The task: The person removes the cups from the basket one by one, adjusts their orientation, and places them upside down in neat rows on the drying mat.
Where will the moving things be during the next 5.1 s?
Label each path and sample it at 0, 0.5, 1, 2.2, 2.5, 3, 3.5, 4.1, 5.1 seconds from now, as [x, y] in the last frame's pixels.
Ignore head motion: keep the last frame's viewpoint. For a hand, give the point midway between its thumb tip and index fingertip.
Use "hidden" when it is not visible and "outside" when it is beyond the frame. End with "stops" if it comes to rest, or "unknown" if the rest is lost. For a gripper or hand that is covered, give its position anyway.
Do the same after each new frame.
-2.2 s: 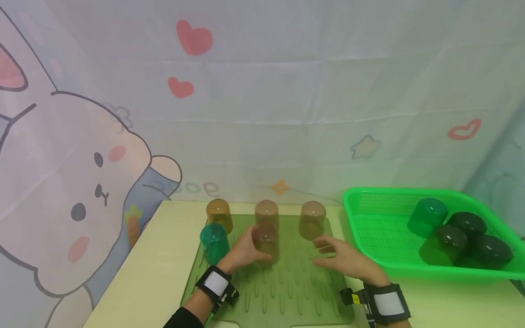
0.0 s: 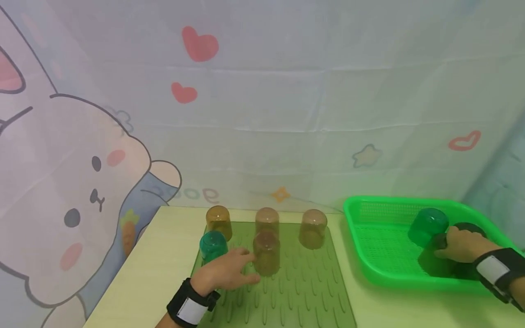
amber translucent cup: hidden [433, 255] [419, 228] [321, 247] [309, 248] [299, 250] [298, 253] [299, 253] [322, 255]

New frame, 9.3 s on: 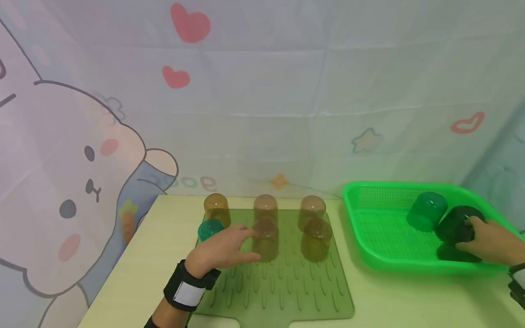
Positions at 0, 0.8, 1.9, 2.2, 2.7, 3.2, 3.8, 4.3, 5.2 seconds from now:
dark gray translucent cup: [463, 244] [417, 220] [347, 222] [326, 233] [301, 243] [297, 247] [294, 252] [273, 263] [215, 276]
left hand: [266, 240] [270, 241] [284, 240] [289, 237] [296, 237] [297, 244] [296, 249] [278, 257] [227, 265]
right hand: [453, 228] [417, 205] [354, 207] [335, 216] [312, 228] [308, 234] [304, 239] [311, 236] [327, 237]

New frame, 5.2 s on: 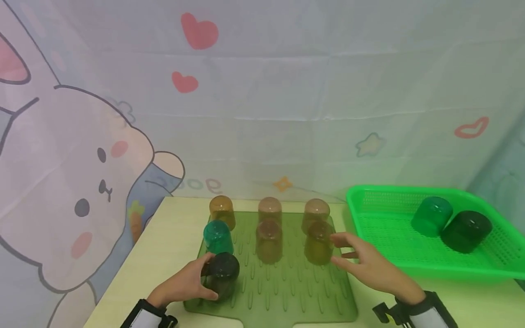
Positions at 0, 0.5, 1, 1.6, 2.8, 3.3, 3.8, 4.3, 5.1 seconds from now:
dark gray translucent cup: [466, 231] [466, 231] [466, 231] [466, 231] hidden hidden hidden [444, 225] [404, 218]
left hand: [232, 266] [227, 267] [221, 263] [234, 246] [262, 244] [262, 246] [266, 251] [271, 250] [278, 243]
right hand: [331, 240] [333, 239] [336, 239] [369, 231] unknown

